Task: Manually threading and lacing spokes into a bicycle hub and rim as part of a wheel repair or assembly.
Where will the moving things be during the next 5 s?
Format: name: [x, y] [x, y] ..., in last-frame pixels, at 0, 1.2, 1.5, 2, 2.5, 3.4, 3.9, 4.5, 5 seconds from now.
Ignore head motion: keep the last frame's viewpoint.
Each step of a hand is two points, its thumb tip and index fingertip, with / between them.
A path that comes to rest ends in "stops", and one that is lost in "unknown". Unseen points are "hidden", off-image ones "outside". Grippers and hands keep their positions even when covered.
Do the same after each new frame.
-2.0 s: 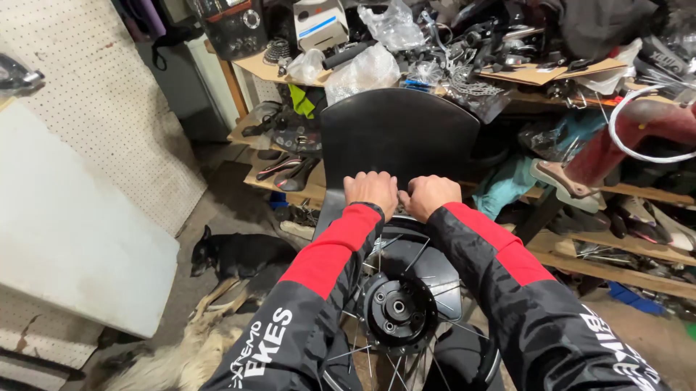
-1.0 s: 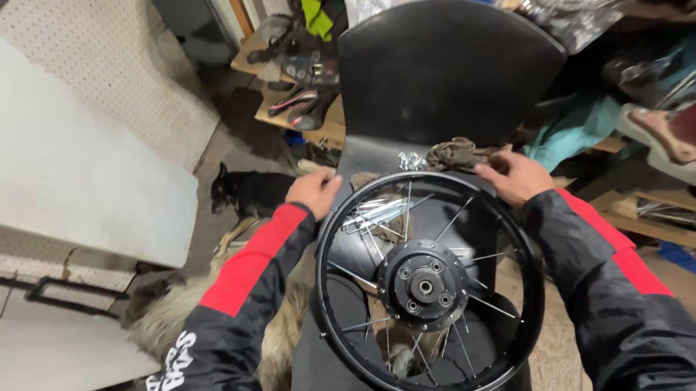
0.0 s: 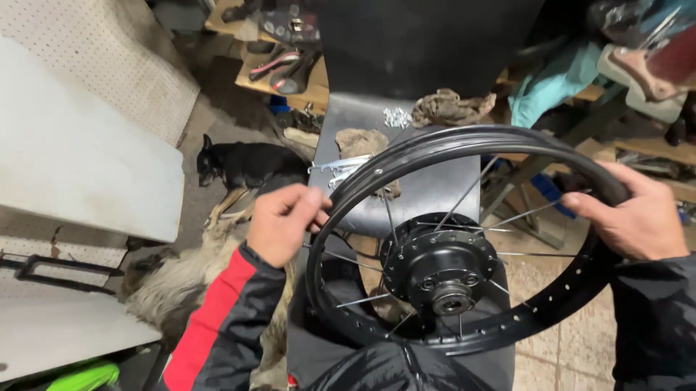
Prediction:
black spoked wheel with hub: [448, 252] [478, 266] [489, 271] [492, 267] [480, 255] [482, 249] [491, 250] [471, 233] [510, 240]
silver metal spoke: hidden [409, 151] [420, 183] [444, 248] [445, 288] [487, 300] [464, 216] [405, 274] [419, 247]
left hand: [317, 195]/[324, 200] [393, 153]/[395, 146] [406, 217]/[416, 213] [432, 208]/[444, 206] [458, 217]/[462, 216] [440, 176]/[436, 193] [397, 211]/[389, 155] [358, 215]/[351, 160] [408, 253]/[406, 233]
right hand: [564, 200]/[576, 180] [605, 239]/[630, 190] [630, 243]/[653, 196] [638, 238]/[666, 193] [504, 312]/[513, 282] [500, 355]/[499, 339] [457, 230]/[459, 225] [413, 279]/[416, 269] [424, 266]/[427, 251]

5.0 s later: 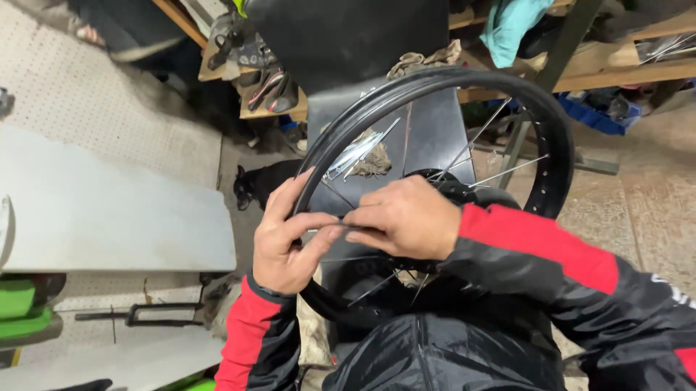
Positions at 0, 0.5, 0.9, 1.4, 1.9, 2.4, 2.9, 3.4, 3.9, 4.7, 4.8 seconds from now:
black spoked wheel with hub: [431, 195] [428, 230] [396, 215] [404, 227] [384, 223] [411, 205] stops
silver metal spoke: [346, 225] [354, 238] [361, 180] [342, 214] [300, 198] [313, 192] [324, 185] [317, 179] [313, 199] [323, 196] [324, 194]
left hand: [339, 233]/[331, 216] [333, 246]/[326, 232] [340, 163]/[327, 155] [322, 207]/[321, 199] [293, 194]/[286, 191] [297, 186]/[304, 190] [315, 176]/[324, 187] [315, 173]/[318, 168] [298, 194]/[307, 204] [301, 188]/[318, 188] [300, 188]/[317, 194]
right hand: [351, 240]/[352, 226] [370, 173]/[359, 125] [452, 117]/[447, 90] [480, 137]/[463, 137] [412, 199]/[417, 201] [419, 174]/[438, 182] [411, 183]/[413, 197] [411, 195]/[416, 200] [412, 185]/[426, 186] [416, 187]/[409, 195] [414, 183]/[412, 193]

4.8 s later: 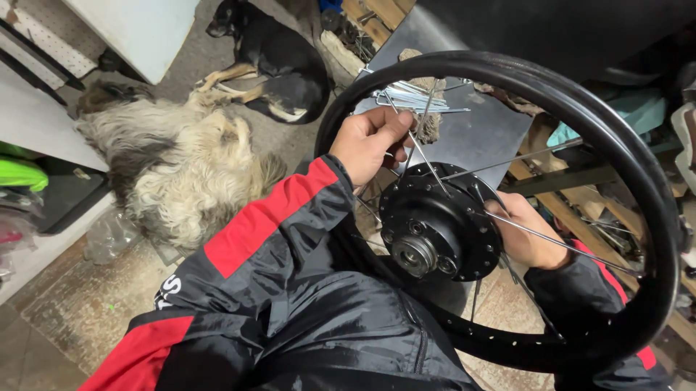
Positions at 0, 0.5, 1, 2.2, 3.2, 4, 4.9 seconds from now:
black spoked wheel with hub: [455, 217] [459, 220] [459, 222] [452, 235] [461, 198] [424, 251] [429, 238]
silver metal spoke: [418, 143] [418, 140] [421, 145] [406, 160] [414, 157] [383, 204] [388, 178]
left hand: [405, 114]/[408, 135] [405, 110]/[412, 128] [408, 116]/[414, 134] [348, 63]/[351, 72] [434, 86]/[434, 88] [439, 87]/[448, 86] [362, 85]/[365, 78]
right hand: [483, 205]/[468, 208] [499, 196]/[489, 212] [495, 216]/[494, 222] [478, 227]/[470, 226] [520, 197]/[523, 153] [545, 238]/[547, 208] [456, 229]/[446, 220]

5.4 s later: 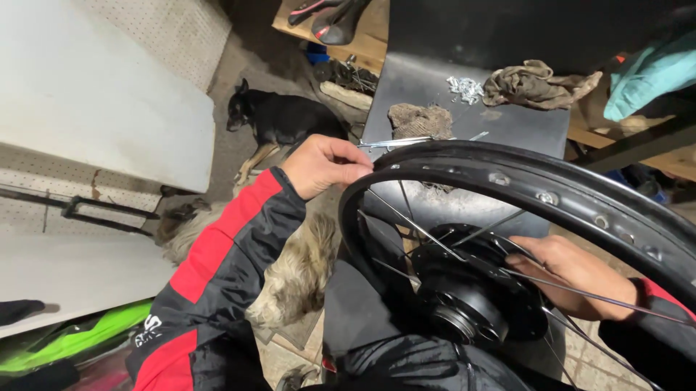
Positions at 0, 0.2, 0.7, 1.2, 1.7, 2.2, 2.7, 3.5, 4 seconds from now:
left hand: [363, 174]/[368, 170] [364, 173]/[368, 172] [361, 180]/[367, 178] [363, 182]/[368, 178] [361, 184]/[366, 183] [359, 183]/[357, 172] [358, 180]/[348, 157] [352, 185]/[343, 159] [352, 185]/[353, 168]
right hand: [517, 267]/[504, 245] [519, 264]/[506, 250] [511, 268]/[504, 242] [513, 268]/[504, 238] [504, 263]/[506, 255] [500, 260]/[505, 261] [505, 258]/[505, 252] [504, 259]/[501, 243] [506, 257]/[499, 250]

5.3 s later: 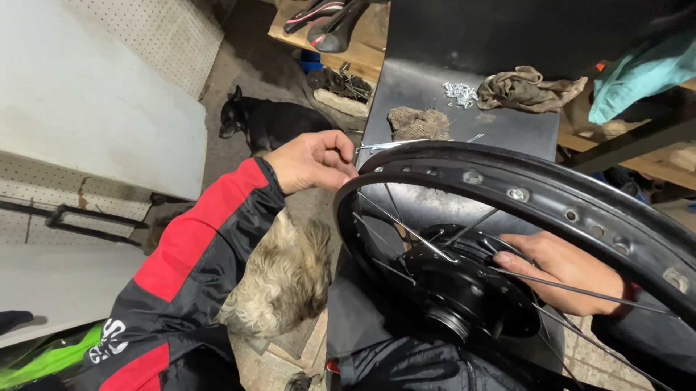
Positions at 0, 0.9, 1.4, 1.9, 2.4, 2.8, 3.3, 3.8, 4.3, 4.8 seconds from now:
black spoked wheel with hub: [474, 279] [475, 277] [474, 278] [475, 278] [480, 266] [524, 313] [616, 327] [529, 272] [517, 307] [524, 285]
silver metal spoke: [408, 228] [408, 226] [406, 227] [407, 226] [416, 213] [475, 256] [597, 276] hidden hidden hidden
left hand: [345, 183]/[348, 163] [350, 177]/[345, 162] [348, 184]/[347, 163] [346, 185]/[347, 158] [351, 154]/[371, 133] [438, 219]/[436, 176] [671, 294]/[649, 169] [695, 256]/[646, 159] [603, 144]/[600, 136] [382, 153]/[380, 153]
right hand: [492, 256]/[492, 251] [496, 254]/[494, 240] [497, 255]/[492, 248] [497, 254]/[490, 247] [509, 251]/[495, 246] [637, 261]/[568, 251] outside [650, 300]/[649, 263] [618, 294]/[657, 214] [622, 296]/[678, 220]

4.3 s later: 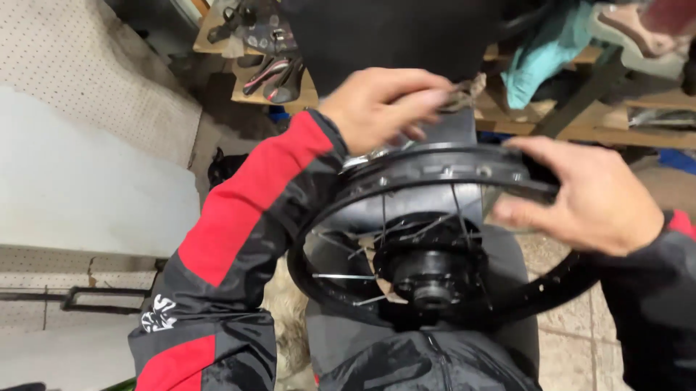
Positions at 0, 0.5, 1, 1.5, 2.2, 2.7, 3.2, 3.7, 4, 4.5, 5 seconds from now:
black spoked wheel with hub: [435, 248] [438, 229] [470, 236] [476, 244] [477, 251] [486, 245] [478, 226] [445, 234] [441, 236] [438, 221] [438, 221]
silver metal spoke: hidden hidden [380, 164] [398, 168] [427, 174] [403, 189] [386, 199] [445, 245] [452, 255] [420, 224] [387, 193]
left hand: [432, 101]/[441, 98] [342, 170]/[342, 171] [378, 160]/[387, 156] [405, 179]/[429, 182] [428, 192]/[436, 186] [433, 206]/[443, 190] [371, 178]/[374, 166] [386, 174]/[391, 167] [397, 179]/[407, 174] [372, 147]/[373, 129] [339, 122]/[360, 108]
right hand: [496, 211]/[511, 143] [508, 214]/[532, 144] [532, 244]/[553, 156] [539, 254]/[557, 158] [531, 257]/[546, 165] [542, 226]/[562, 146] [505, 203]/[541, 142] [474, 280]/[481, 240] [471, 287]/[450, 259] [435, 257]/[421, 233] [385, 198]/[379, 188]

